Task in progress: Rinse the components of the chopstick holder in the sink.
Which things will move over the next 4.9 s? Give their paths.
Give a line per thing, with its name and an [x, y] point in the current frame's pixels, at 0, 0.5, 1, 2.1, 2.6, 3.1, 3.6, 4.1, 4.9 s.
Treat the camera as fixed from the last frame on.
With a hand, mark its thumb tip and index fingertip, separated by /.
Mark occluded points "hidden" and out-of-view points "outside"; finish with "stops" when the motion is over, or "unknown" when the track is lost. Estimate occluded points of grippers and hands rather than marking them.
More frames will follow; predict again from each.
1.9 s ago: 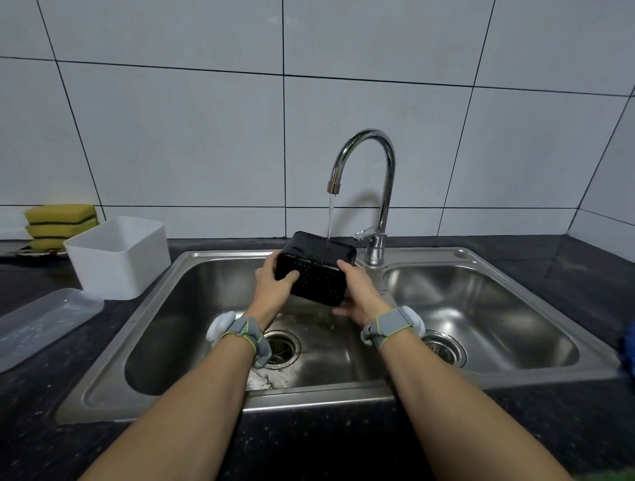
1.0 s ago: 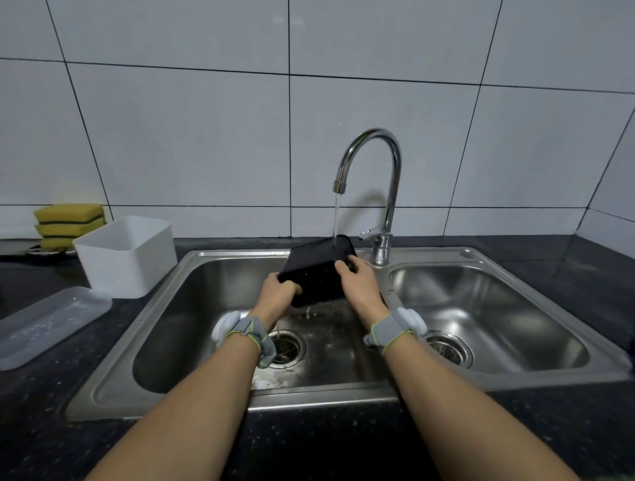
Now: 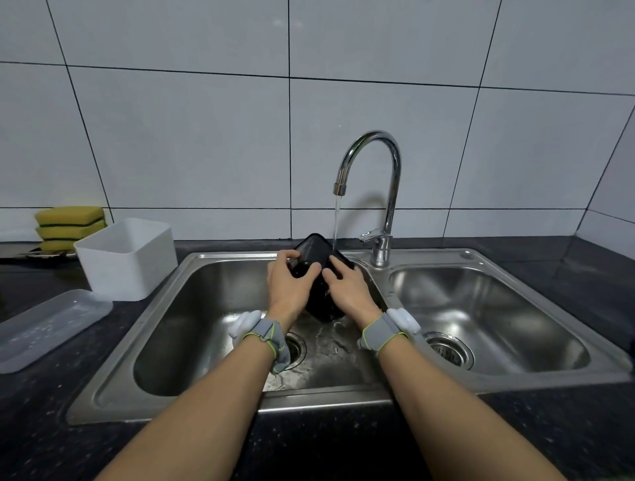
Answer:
left hand: [317, 263]/[302, 254] [331, 281]/[307, 252] [303, 277]/[312, 255] [314, 260]/[298, 282] [307, 264]/[284, 264] [306, 273]/[294, 250] [306, 278]/[298, 255] [298, 272]/[286, 250] [307, 271]/[297, 246]
right hand: [326, 269]/[330, 255] [333, 262]/[343, 261] [343, 260]/[333, 270] [333, 257]/[338, 273] [347, 263]/[344, 266] [356, 268]/[344, 276] [361, 261]/[351, 272] [355, 262]/[351, 264] [361, 262]/[359, 267]

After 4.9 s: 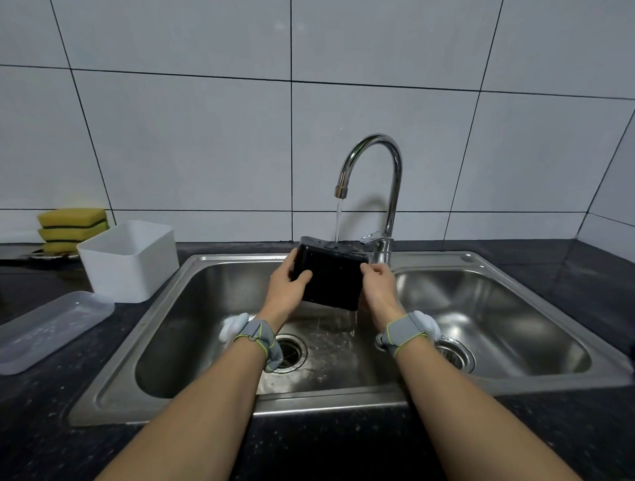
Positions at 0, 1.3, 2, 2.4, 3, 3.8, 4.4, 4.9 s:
black perforated chopstick holder insert: [330, 274] [336, 280] [335, 277] [323, 268] [316, 268] [339, 282] [338, 280] [317, 270]
left hand: [308, 273]/[298, 248] [320, 283]/[312, 251] [315, 283]/[305, 251] [300, 277]/[298, 254] [294, 274]/[284, 256] [314, 286]/[311, 265] [321, 289]/[309, 252] [298, 278]/[286, 256]
right hand: [362, 265]/[360, 270] [382, 259]/[388, 272] [374, 259]/[380, 271] [353, 265]/[348, 261] [346, 271]/[343, 265] [385, 258]/[385, 276] [379, 259]/[381, 273] [343, 269]/[339, 260]

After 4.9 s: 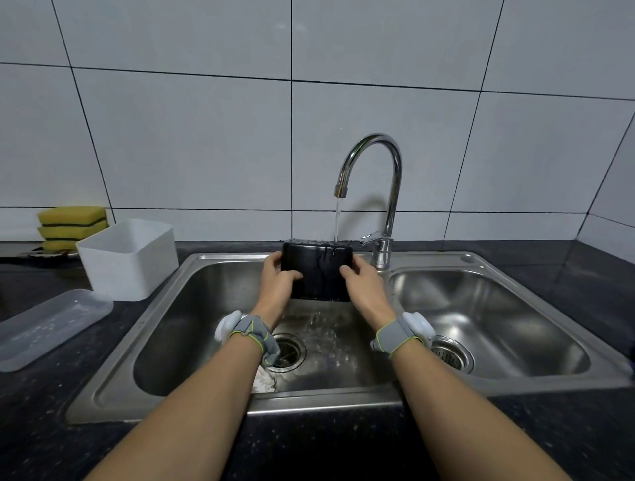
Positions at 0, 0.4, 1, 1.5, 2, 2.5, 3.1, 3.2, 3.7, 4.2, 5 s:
black perforated chopstick holder insert: [316, 270] [315, 267] [329, 282] [320, 289] [324, 284] [331, 275] [325, 280] [325, 278] [323, 279] [312, 284] [302, 286]
left hand: [297, 277]/[286, 255] [293, 277]/[282, 257] [309, 284]/[311, 250] [300, 284]/[305, 250] [308, 267]/[292, 240] [299, 291]/[305, 284] [301, 274]/[309, 270] [303, 271]/[309, 266] [293, 262]/[298, 274] [291, 274]/[303, 288] [274, 286]/[287, 292]
right hand: [342, 268]/[339, 260] [341, 269]/[345, 253] [350, 271]/[362, 268] [327, 288]/[345, 287] [332, 270]/[336, 291] [352, 267]/[344, 289] [341, 270]/[339, 290] [336, 281]/[339, 292] [341, 291]/[340, 290] [337, 286]/[329, 294] [333, 286]/[324, 306]

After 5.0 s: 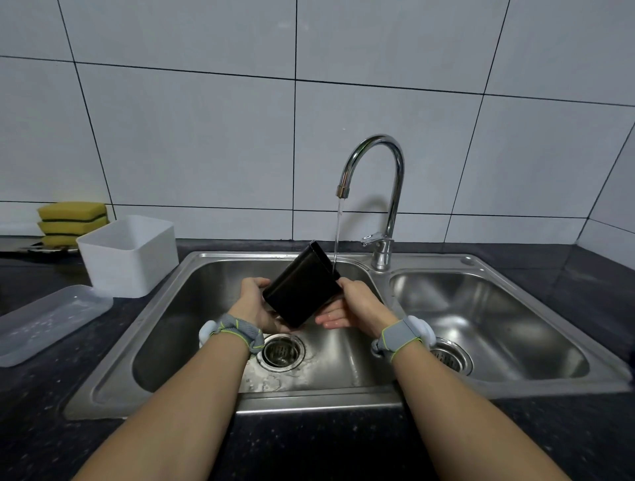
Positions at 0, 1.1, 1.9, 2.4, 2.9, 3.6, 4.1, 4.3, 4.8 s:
black perforated chopstick holder insert: [303, 286] [300, 277] [302, 278] [304, 270] [301, 279] [304, 279] [302, 288] [299, 286] [304, 288]
left hand: [275, 285]/[287, 291] [283, 280]/[300, 288] [260, 268]/[283, 287] [288, 259]/[298, 278] [282, 272]/[288, 283] [282, 268]/[291, 286] [272, 268]/[288, 295] [274, 269]/[285, 294] [259, 267]/[282, 304]
right hand: [334, 286]/[324, 306] [345, 291]/[338, 285] [338, 288]/[342, 289] [332, 284]/[332, 289] [352, 287]/[341, 294] [346, 292]/[339, 291] [339, 293]/[335, 297] [337, 290]/[335, 299] [350, 294]/[347, 294]

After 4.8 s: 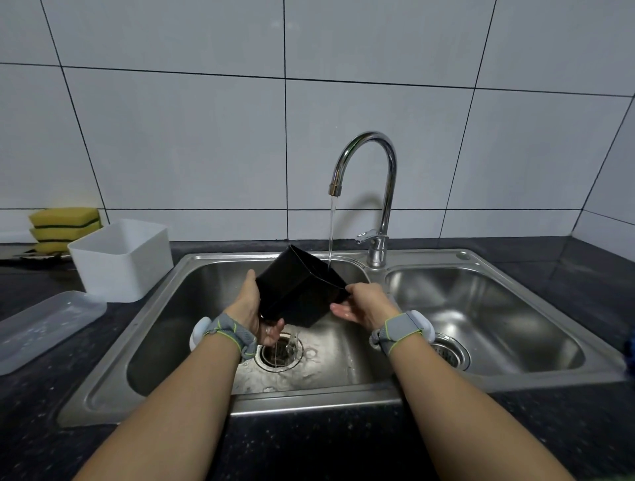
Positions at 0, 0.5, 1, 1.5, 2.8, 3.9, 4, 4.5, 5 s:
black perforated chopstick holder insert: [300, 288] [300, 290] [295, 281] [293, 273] [297, 263] [306, 269] [306, 272] [308, 277] [312, 273]
left hand: [253, 268]/[277, 304] [265, 273]/[274, 305] [266, 260]/[283, 284] [272, 259]/[296, 273] [288, 269]/[298, 274] [289, 265]/[304, 285] [285, 266]/[303, 288] [281, 272]/[305, 301] [281, 265]/[286, 283]
right hand: [345, 292]/[343, 292] [342, 290]/[340, 294] [332, 287]/[330, 291] [330, 284]/[322, 290] [339, 269]/[333, 272] [343, 263]/[337, 269] [344, 263]/[340, 266] [351, 264]/[348, 270] [351, 283]/[353, 278]

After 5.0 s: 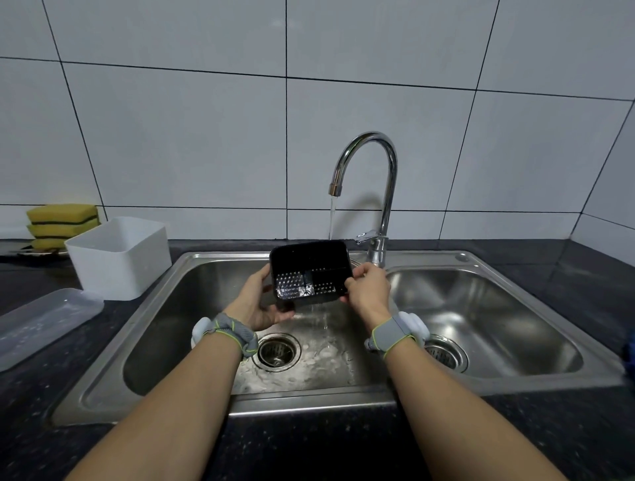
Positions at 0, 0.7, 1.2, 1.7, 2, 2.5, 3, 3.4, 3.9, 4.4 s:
black perforated chopstick holder insert: [311, 273] [307, 276] [316, 276] [313, 290] [308, 292] [305, 295] [304, 295] [306, 288] [304, 286] [308, 293]
left hand: [280, 264]/[285, 283] [284, 266]/[289, 278] [295, 272]/[285, 269] [300, 274]/[286, 262] [297, 286]/[285, 265] [295, 288]/[283, 264] [294, 287]/[285, 266] [294, 278]/[271, 262] [295, 278]/[277, 258] [278, 258]/[281, 265]
right hand: [350, 283]/[352, 279] [355, 286]/[341, 277] [351, 268]/[351, 280] [351, 261]/[345, 270] [357, 254]/[352, 264] [360, 255]/[356, 243] [357, 263]/[353, 255] [349, 262]/[344, 281] [346, 264]/[346, 287] [340, 269]/[336, 288]

